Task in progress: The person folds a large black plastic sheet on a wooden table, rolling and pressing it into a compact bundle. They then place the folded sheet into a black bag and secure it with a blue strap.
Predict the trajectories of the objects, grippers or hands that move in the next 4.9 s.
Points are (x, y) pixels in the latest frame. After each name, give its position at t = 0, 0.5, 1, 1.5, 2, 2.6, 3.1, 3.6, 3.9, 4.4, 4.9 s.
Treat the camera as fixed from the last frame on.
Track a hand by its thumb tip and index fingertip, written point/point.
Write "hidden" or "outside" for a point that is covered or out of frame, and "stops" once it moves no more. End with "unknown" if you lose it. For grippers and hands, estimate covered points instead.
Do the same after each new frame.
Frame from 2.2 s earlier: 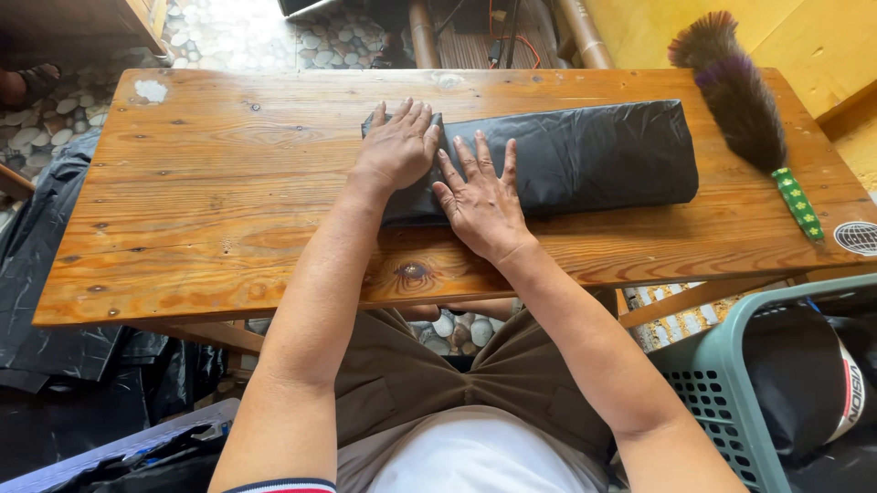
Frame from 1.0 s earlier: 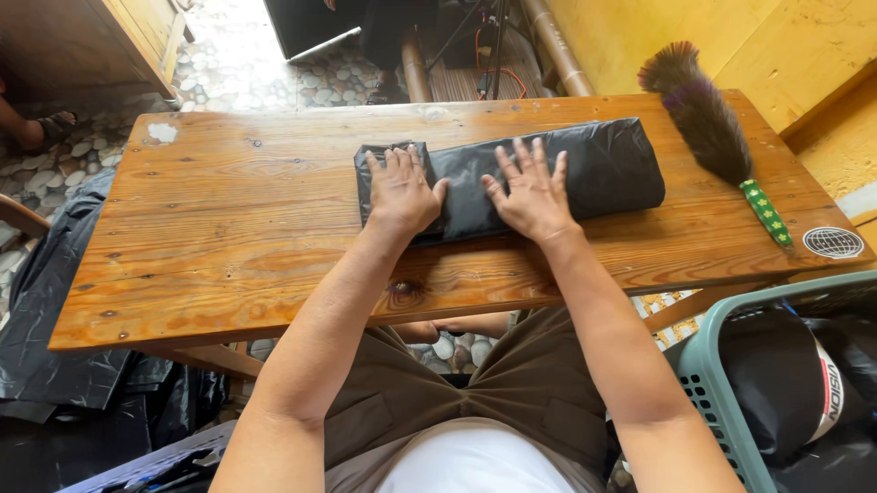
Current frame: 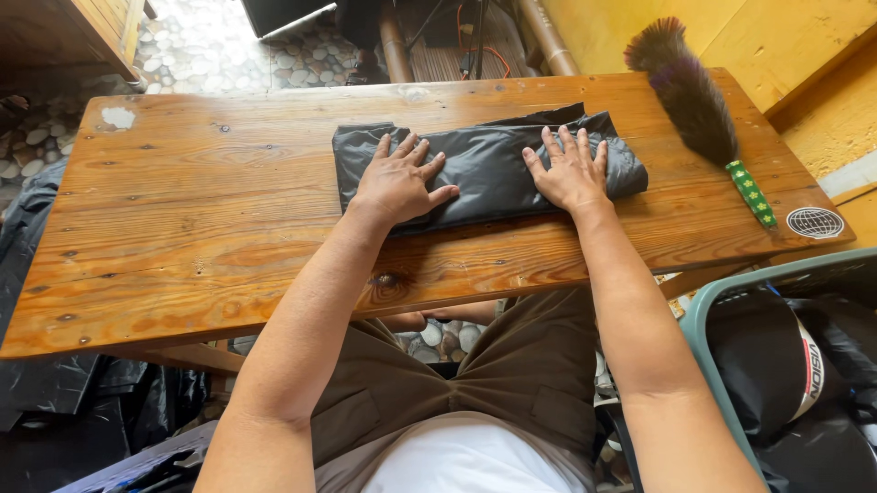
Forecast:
black plastic sheet: (488, 168) (491, 167) (488, 169) (487, 171) (487, 168) (493, 162) (496, 157) (507, 147) (458, 155) (439, 157) (435, 162)
left hand: (459, 189)/(445, 158) (460, 188)/(445, 157) (459, 187)/(438, 153) (458, 189)/(437, 155) (458, 187)/(436, 153) (458, 183)/(437, 150) (458, 182)/(436, 149) (458, 183)/(436, 149) (460, 185)/(437, 145) (456, 192)/(436, 142) (433, 191)/(414, 135)
right hand: (524, 151)/(545, 135) (542, 132)/(557, 108) (521, 153)/(534, 143) (553, 140)/(567, 129) (617, 184)/(619, 188) (552, 171)/(572, 179) (526, 170)/(554, 166) (535, 162)/(560, 158) (485, 188)/(504, 131) (485, 180)/(458, 139) (481, 206)/(448, 164)

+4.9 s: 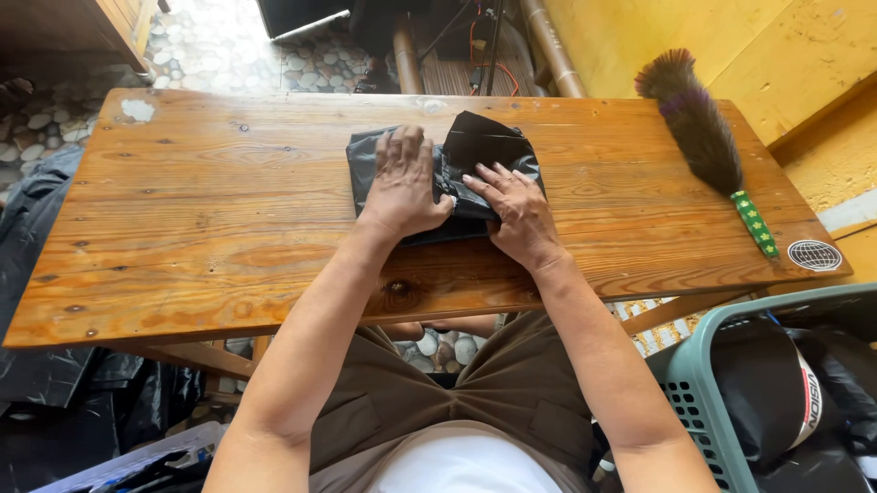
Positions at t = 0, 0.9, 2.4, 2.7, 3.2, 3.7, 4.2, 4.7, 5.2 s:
black plastic sheet: (449, 175) (446, 178) (449, 179) (447, 181) (447, 186) (448, 184) (451, 175) (417, 169) (395, 183)
left hand: (446, 204)/(431, 148) (427, 238)/(421, 162) (449, 223)/(436, 176) (452, 227)/(435, 182) (452, 229)/(439, 177) (453, 226)/(435, 182) (452, 225)/(425, 181) (427, 206)/(417, 184) (360, 154)/(358, 163)
right hand: (491, 221)/(462, 178) (490, 230)/(457, 186) (449, 221)/(440, 184) (459, 190)/(446, 166) (439, 172)/(436, 154) (496, 144)/(520, 124) (513, 177)/(519, 184) (419, 208)/(441, 154) (400, 231)/(394, 174)

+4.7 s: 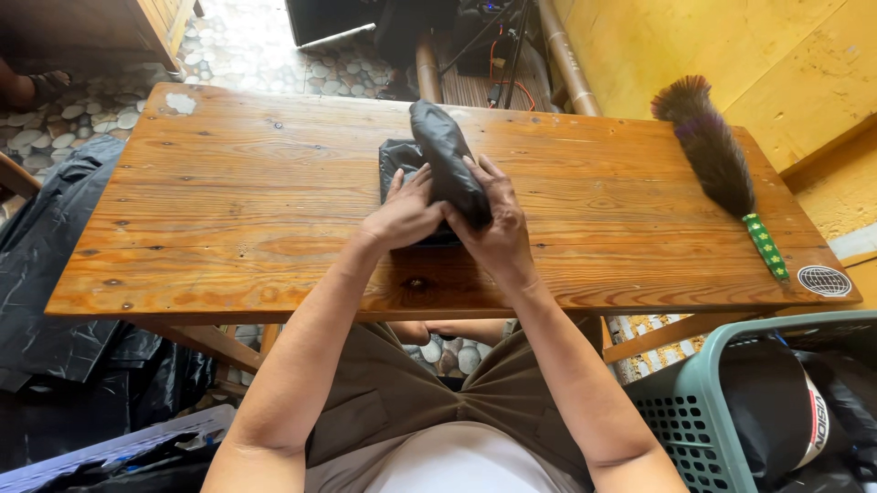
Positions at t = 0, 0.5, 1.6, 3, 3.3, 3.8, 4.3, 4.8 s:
black plastic sheet: (441, 171) (420, 184) (433, 176) (493, 164) (502, 175) (488, 195) (479, 210) (482, 220)
left hand: (448, 208)/(438, 187) (389, 153)/(385, 163) (423, 153)/(394, 140) (463, 175)/(446, 178) (469, 219)/(438, 207) (456, 247)/(426, 216) (452, 261)/(423, 219) (460, 265)/(428, 219)
right hand: (443, 206)/(467, 157) (422, 229)/(421, 174) (434, 179)/(451, 172) (482, 218)/(504, 189) (486, 227)/(503, 203) (511, 230)/(591, 132) (503, 233)/(545, 189) (527, 211)/(553, 202)

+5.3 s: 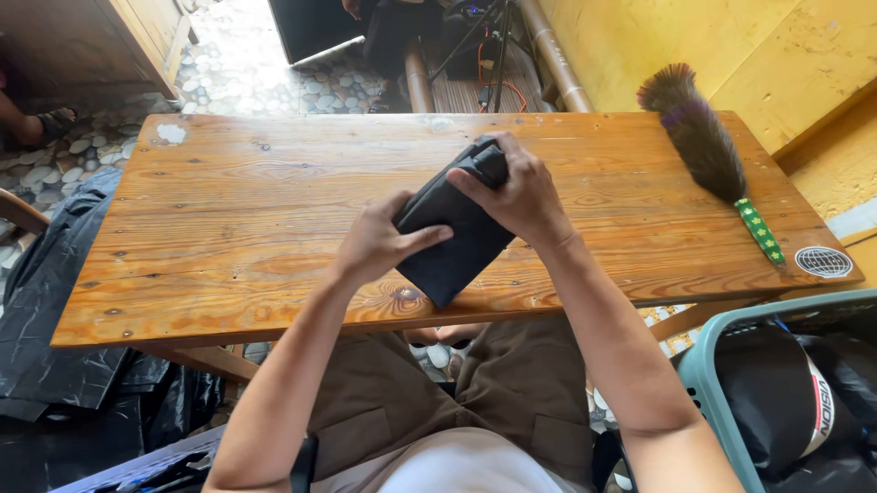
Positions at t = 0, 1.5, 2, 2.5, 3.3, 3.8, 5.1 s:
black plastic sheet: (458, 223) (492, 189) (484, 192) (473, 206) (469, 213) (474, 207) (471, 215)
left hand: (451, 238)/(430, 214) (457, 194)/(429, 205) (474, 177)/(451, 187) (467, 167)/(449, 162) (440, 159)/(436, 176) (459, 185)/(429, 196) (443, 191)/(423, 180)
right hand: (450, 177)/(479, 130) (524, 130)/(525, 173) (510, 132)/(517, 174) (492, 142)/(502, 181) (445, 146)/(456, 176) (448, 146)/(458, 178) (438, 164)/(447, 177)

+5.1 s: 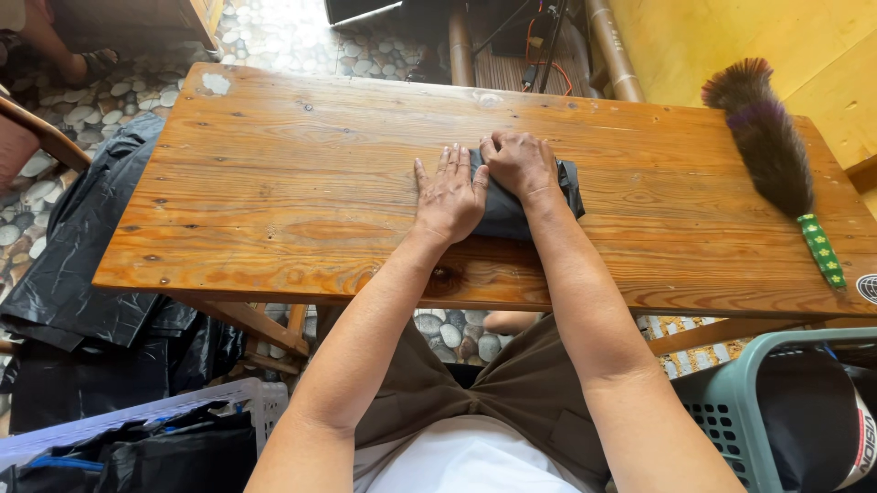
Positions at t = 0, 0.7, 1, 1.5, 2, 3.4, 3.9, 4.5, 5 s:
black plastic sheet: (513, 194) (512, 175) (510, 172) (495, 170) (500, 172) hidden hidden (511, 200) (534, 183)
black pouch with blue trim: hidden (176, 460) (176, 460) (176, 460) (176, 460) (176, 460) outside (115, 320) (375, 191)
left hand: (489, 166)/(467, 152) (498, 157)/(459, 138) (489, 156)/(464, 145) (464, 141)/(454, 161) (458, 145)/(449, 151) outside outside (200, 270)/(223, 238) (430, 154)/(395, 128)
right hand: (485, 137)/(492, 152) (503, 109)/(506, 138) (490, 106)/(493, 119) (472, 126)/(466, 120) (470, 113)/(474, 132) unknown

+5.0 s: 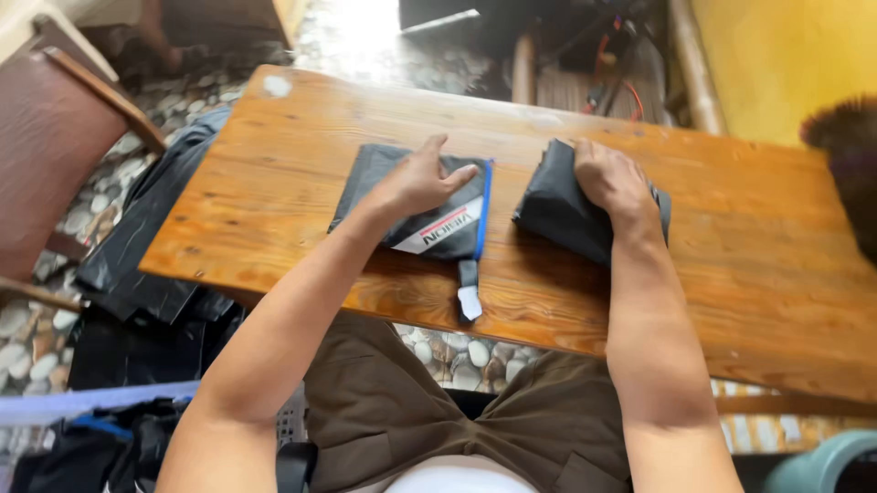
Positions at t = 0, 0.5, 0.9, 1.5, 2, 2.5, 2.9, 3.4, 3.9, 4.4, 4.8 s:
black plastic sheet: (586, 208) (595, 206) (583, 208) (584, 213) (582, 196) (578, 180) (548, 164) (533, 162) (535, 166) (528, 170) (518, 172)
black pouch with blue trim: (414, 201) (422, 180) (399, 167) (386, 181) (375, 192) (380, 180) (402, 121) (415, 40) (415, 23) (410, 26) (395, 34)
left hand: (474, 171)/(444, 138) (505, 182)/(482, 153) (488, 164)/(465, 128) (468, 148)/(450, 130) (445, 144)/(436, 143) (430, 133)/(429, 131) (461, 89)/(458, 75) (500, 69)/(502, 60) (516, 73)/(518, 55) (527, 93)/(532, 65) (512, 89)/(509, 87)
right hand: (576, 139)/(577, 148) (586, 150)/(593, 155) (567, 158)/(579, 163) (565, 166)/(570, 159) (569, 157)/(582, 146) (573, 135)/(587, 122) (553, 118)/(563, 93) (523, 121)/(536, 92) (519, 125)/(532, 93) (520, 132)/(557, 48) (503, 142)/(544, 46)

